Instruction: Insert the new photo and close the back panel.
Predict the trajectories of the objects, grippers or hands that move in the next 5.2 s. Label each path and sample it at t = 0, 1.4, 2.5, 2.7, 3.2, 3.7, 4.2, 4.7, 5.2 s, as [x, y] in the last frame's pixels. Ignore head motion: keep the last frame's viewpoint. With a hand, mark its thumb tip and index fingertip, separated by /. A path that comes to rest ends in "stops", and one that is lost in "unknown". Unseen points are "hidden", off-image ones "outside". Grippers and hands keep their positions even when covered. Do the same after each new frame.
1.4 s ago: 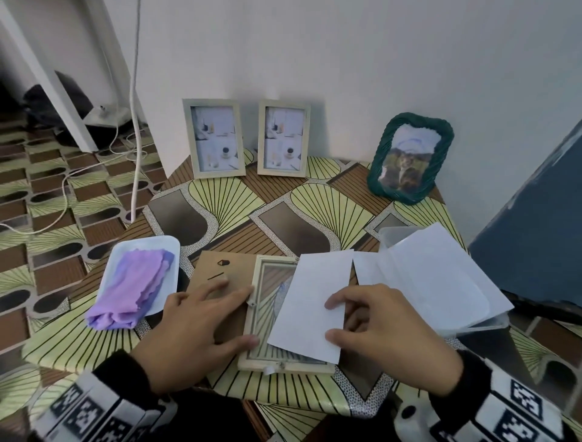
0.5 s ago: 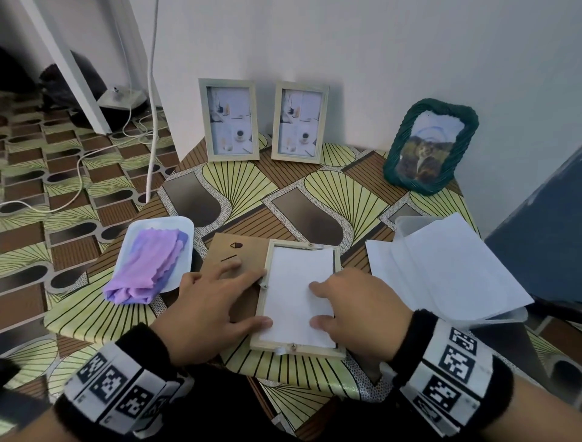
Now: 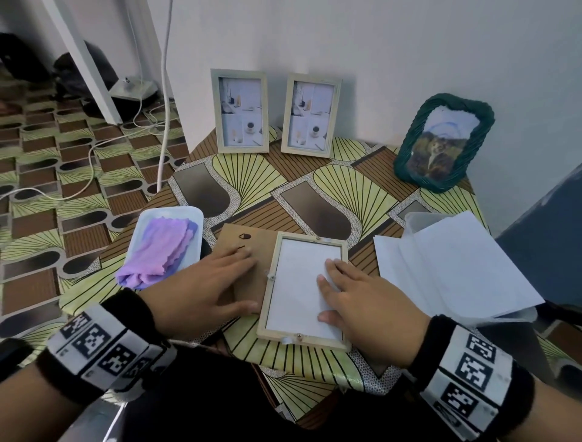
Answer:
light wooden picture frame: [305, 290] [317, 292] stops
photo print with white back: [305, 290] [338, 292] [338, 292] [338, 292] [338, 292] hidden hidden hidden hidden
brown frame back panel: [244, 267] [287, 271] [306, 282] [303, 283] [315, 288] [326, 290] [321, 288] stops
left hand: [260, 304]/[262, 249] [283, 301]/[317, 272] [299, 334]/[318, 273] [283, 334]/[310, 273] [298, 332]/[323, 290] [321, 329]/[333, 289] [281, 280]/[291, 265] [278, 272]/[276, 268] [275, 279]/[267, 277]
right hand: [318, 309]/[318, 267] [343, 290]/[342, 274] [351, 289]/[347, 278] [351, 288]/[346, 277] [353, 288]/[347, 277] [352, 289]/[347, 279] [342, 287]/[339, 278] [322, 310]/[322, 264] [320, 307]/[323, 263]

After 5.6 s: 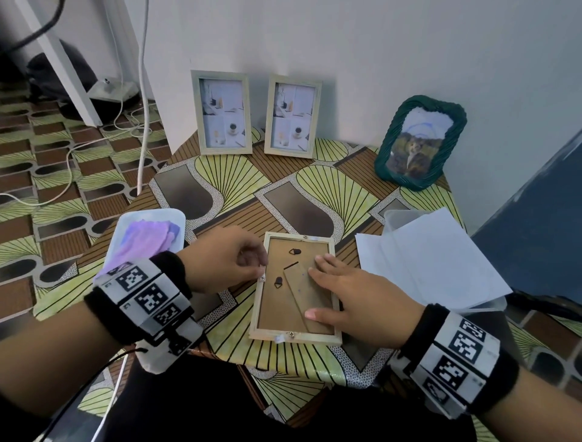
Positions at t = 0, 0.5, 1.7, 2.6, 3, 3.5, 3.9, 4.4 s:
light wooden picture frame: [297, 287] [297, 287] [279, 294] stops
brown frame back panel: [296, 286] [288, 290] [288, 290] [272, 295] stops
left hand: [264, 271]/[265, 267] [264, 303]/[271, 255] [242, 315]/[259, 266] [216, 377]/[224, 315] [239, 299]/[244, 247] [232, 297]/[232, 265] [231, 307]/[233, 263] [230, 311]/[237, 276]
right hand: [306, 308]/[305, 265] [334, 296]/[360, 304] [303, 299]/[322, 286] [296, 278]/[289, 247] [329, 313]/[330, 309] [322, 318]/[312, 294] [333, 314]/[315, 294] [326, 307]/[316, 295]

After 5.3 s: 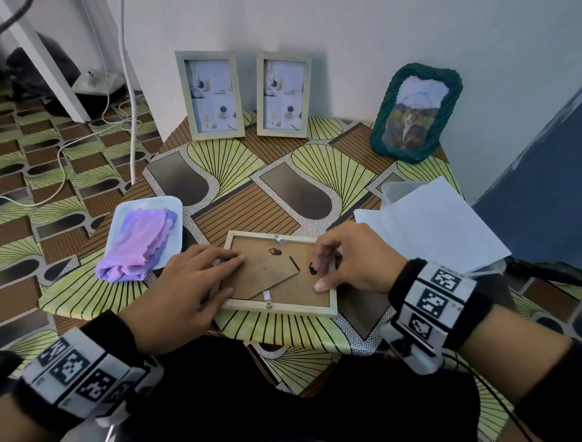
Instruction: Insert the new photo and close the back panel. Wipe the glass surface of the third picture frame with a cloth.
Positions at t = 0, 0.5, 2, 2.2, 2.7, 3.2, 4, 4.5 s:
light wooden picture frame: [276, 273] [278, 273] [274, 255] stops
purple cloth: [136, 244] [136, 244] [136, 244] [136, 244] [136, 244] [139, 236] [261, 241] [254, 257]
left hand: [235, 292]/[245, 260] [253, 313]/[261, 264] [235, 255]/[246, 240] [240, 264]/[244, 241] [235, 267]/[239, 240] [163, 271]/[163, 215] [265, 262]/[280, 228] [211, 225]/[225, 217]
right hand: [316, 293]/[318, 273] [311, 254]/[312, 234] [301, 257]/[303, 226] [303, 258]/[304, 230] [301, 263]/[294, 228] [292, 289]/[304, 229] [305, 278]/[293, 237] [281, 237]/[276, 229]

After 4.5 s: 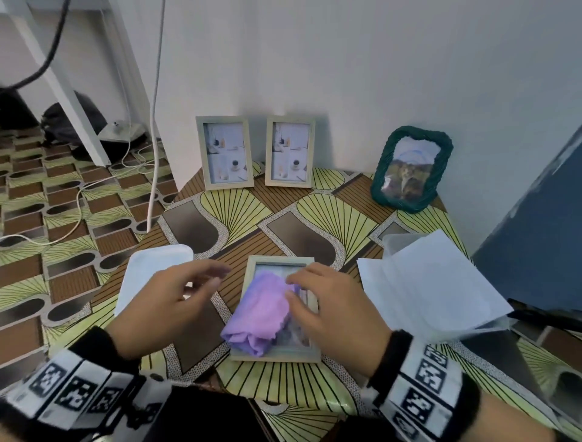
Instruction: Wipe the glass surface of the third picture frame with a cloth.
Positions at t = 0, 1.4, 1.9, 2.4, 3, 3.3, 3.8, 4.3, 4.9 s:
light wooden picture frame: [277, 308] [288, 302] stops
purple cloth: [261, 313] [284, 280] [279, 284] [299, 314] [289, 277] [276, 289] [305, 322] [296, 282] [278, 290]
left hand: [220, 277]/[234, 269] [266, 354]/[264, 265] [273, 347]/[264, 265] [269, 354]/[263, 263] [269, 355]/[264, 264] [270, 353]/[264, 263] [268, 355]/[264, 264] [268, 357]/[264, 265] [270, 352]/[264, 267]
right hand: [286, 290]/[282, 281] [280, 305]/[270, 270] [285, 317]/[257, 282] [322, 336]/[294, 335] [306, 301]/[275, 274] [290, 311]/[254, 296] [314, 338]/[297, 333] [315, 291]/[286, 290] [284, 314]/[252, 293]

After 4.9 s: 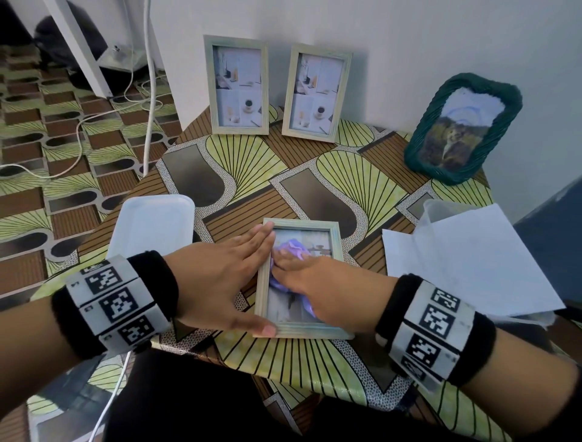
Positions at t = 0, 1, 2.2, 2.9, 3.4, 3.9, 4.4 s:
purple cloth: [290, 261] [322, 266] [313, 299] [290, 249] [291, 278] [312, 298] [331, 300]
left hand: [276, 332]/[276, 232] [274, 334]/[275, 231] [274, 338]/[278, 230] [275, 338]/[278, 231] [273, 339]/[277, 231] [282, 328]/[285, 235] [363, 320]/[323, 302]
right hand: [294, 287]/[259, 259] [332, 278]/[316, 272] [330, 320]/[306, 323] [303, 268]/[278, 238] [294, 307]/[261, 282] [362, 241]/[337, 243] [352, 270]/[339, 252]

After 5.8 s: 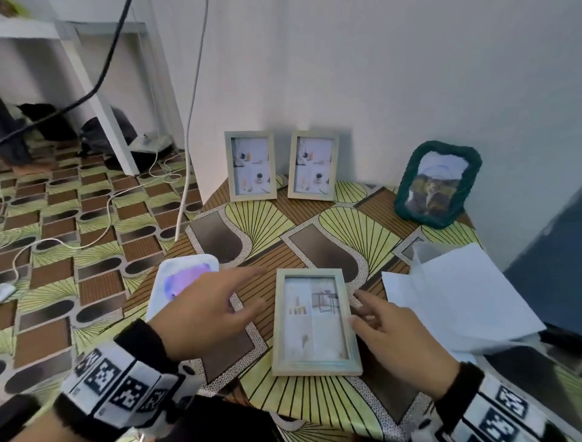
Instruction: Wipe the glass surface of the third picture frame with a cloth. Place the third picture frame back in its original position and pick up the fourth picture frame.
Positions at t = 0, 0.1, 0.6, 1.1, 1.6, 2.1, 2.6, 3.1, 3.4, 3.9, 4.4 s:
light wooden picture frame: [314, 321] [314, 321] [330, 306] [360, 240] [342, 277] [370, 204] [391, 125] [378, 150] [371, 160] [369, 167] [375, 162]
photo print with white back: [314, 319] [316, 319] [337, 307] [374, 240] [349, 275] [374, 199] [393, 122] [378, 147] [371, 158] [369, 166] [375, 162]
left hand: [267, 300]/[272, 261] [292, 318]/[294, 278] [295, 315]/[319, 284] [305, 254]/[301, 195] [303, 276]/[304, 250] [333, 220]/[335, 163] [361, 117]/[364, 91] [357, 147]/[351, 123] [356, 161]/[348, 136] [354, 171]/[347, 145] [362, 142]/[356, 124]
right hand: [347, 313]/[339, 301] [343, 314]/[338, 303] [367, 297]/[363, 280] [417, 221]/[409, 208] [386, 263]/[372, 258] [409, 192]/[389, 182] [419, 122]/[422, 92] [399, 150]/[406, 117] [391, 160]/[396, 131] [386, 154]/[387, 143] [406, 115]/[417, 114]

